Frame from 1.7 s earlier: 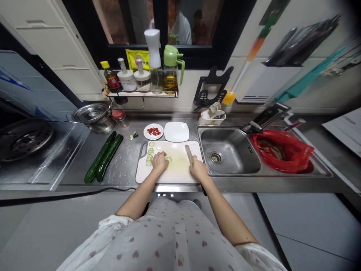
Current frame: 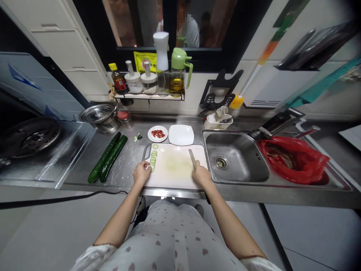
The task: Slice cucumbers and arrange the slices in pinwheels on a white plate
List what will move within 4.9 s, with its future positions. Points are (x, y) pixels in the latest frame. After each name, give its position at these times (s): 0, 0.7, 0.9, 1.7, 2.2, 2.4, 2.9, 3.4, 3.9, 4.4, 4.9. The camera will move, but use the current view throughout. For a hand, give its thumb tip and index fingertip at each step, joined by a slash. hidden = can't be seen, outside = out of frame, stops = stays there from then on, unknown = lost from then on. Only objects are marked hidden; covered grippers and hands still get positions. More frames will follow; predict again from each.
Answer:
kitchen knife with black handle: (193, 161) (194, 161) (193, 161) (193, 162) (193, 162) (192, 163) (180, 174) (180, 173) (179, 172) stops
cucumber slice: (155, 146) (156, 147) (156, 147) (171, 163) stops
left hand: (149, 167)/(149, 165) (156, 147)/(154, 145) (155, 148)/(154, 145) (172, 162)/(173, 160) (170, 165)/(171, 160) (170, 165)/(170, 161) stops
right hand: (196, 170)/(196, 165) (197, 170)/(195, 166) (197, 170)/(196, 166) (197, 170)/(196, 166) (197, 171)/(196, 165) (196, 172)/(195, 167) (189, 181)/(185, 177) (188, 182)/(184, 178) (186, 181)/(182, 176) stops

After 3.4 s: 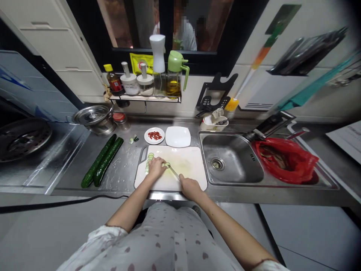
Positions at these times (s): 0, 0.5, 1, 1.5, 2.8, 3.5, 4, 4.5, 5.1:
kitchen knife with black handle: (177, 175) (175, 173) (175, 173) (174, 174) (179, 176) (184, 181) (182, 181) (200, 176) (201, 170)
cucumber slice: (167, 165) (167, 165) (167, 165) (167, 165) (167, 165) (162, 172) (148, 175) stops
left hand: (166, 166)/(166, 164) (166, 166)/(166, 163) (166, 166)/(165, 164) (166, 166)/(165, 164) (166, 166)/(165, 162) (161, 170)/(159, 170) (145, 173)/(144, 173) (144, 173)/(144, 173) (149, 170)/(149, 169)
right hand: (185, 184)/(181, 180) (183, 183)/(179, 178) (182, 181)/(178, 176) (182, 180)/(177, 175) (189, 180)/(183, 177) (189, 185)/(185, 180) (189, 185)/(185, 180) (197, 169)/(197, 166) (198, 167)/(202, 165)

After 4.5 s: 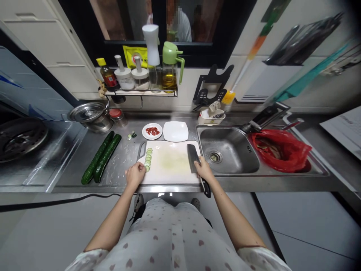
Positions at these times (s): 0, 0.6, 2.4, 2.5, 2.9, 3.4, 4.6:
kitchen knife with black handle: (196, 165) (198, 160) (196, 154) stops
white square plate: (175, 131) (175, 131) (177, 130) (178, 129) (178, 135) (174, 150) (171, 156)
left hand: (144, 168)/(144, 168) (148, 165)/(148, 163) (162, 152)/(161, 151) (163, 152)/(161, 151) (162, 144)/(164, 147) (163, 158)/(159, 159) (160, 167)/(157, 167)
right hand: (196, 161)/(195, 159) (196, 160)/(200, 158) (186, 133)/(187, 133) (187, 133)/(188, 133) (189, 137)/(191, 137) unknown

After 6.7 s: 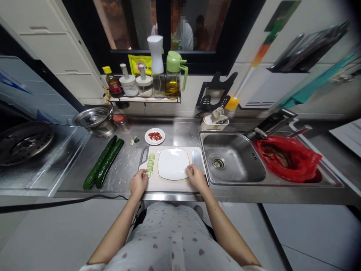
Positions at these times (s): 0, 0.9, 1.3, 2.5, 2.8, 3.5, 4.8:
cucumber slice: (149, 174) (168, 166) (169, 164) (172, 166) (172, 162) (172, 159) (173, 155)
left hand: (146, 175)/(147, 172) (167, 165)/(165, 161) (165, 161)/(166, 171) (172, 162)/(168, 161) (173, 162)/(170, 160) (170, 161)/(170, 159) (170, 153)/(172, 151)
right hand: (187, 169)/(187, 169) (170, 164)/(168, 163) (172, 161)/(170, 163) (174, 165)/(172, 166) (175, 164)/(174, 165) (176, 165)/(175, 166) (175, 157)/(175, 157)

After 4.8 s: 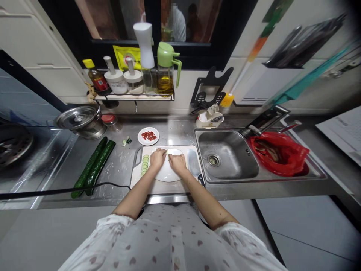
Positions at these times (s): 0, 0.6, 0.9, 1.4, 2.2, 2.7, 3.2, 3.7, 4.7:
cucumber slice: (144, 173) (144, 173) (144, 173) (144, 173) (144, 173) (144, 174) (146, 174) (160, 173) (164, 173)
left hand: (165, 153)/(167, 151) (165, 153)/(167, 151) (164, 155)/(165, 154) (161, 164)/(162, 162) (140, 174)/(138, 174) (143, 176)/(140, 175) (146, 173)/(144, 173) (160, 174)/(156, 172) (163, 171)/(160, 168)
right hand: (170, 158)/(170, 158) (170, 158)/(170, 158) (171, 158)/(171, 159) (171, 162)/(170, 161) (178, 172)/(176, 171) (178, 173)/(175, 171) (175, 172)/(172, 171) (163, 171)/(161, 171) (167, 170)/(166, 172)

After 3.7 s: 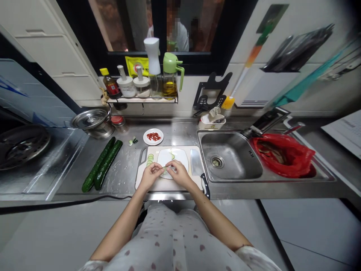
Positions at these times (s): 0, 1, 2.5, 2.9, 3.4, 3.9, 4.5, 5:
cucumber slice: (165, 169) (168, 168) (173, 159) stops
left hand: (165, 170)/(161, 169) (167, 166)/(165, 164) (171, 159)/(168, 156) (170, 157)/(169, 155) (170, 155)/(170, 154) stops
right hand: (167, 167)/(166, 167) (172, 166)/(171, 168) (176, 158)/(175, 159) (175, 154)/(174, 154) (176, 152)/(174, 152) (175, 152)/(174, 151) (175, 155)/(175, 155) (175, 155)/(175, 155)

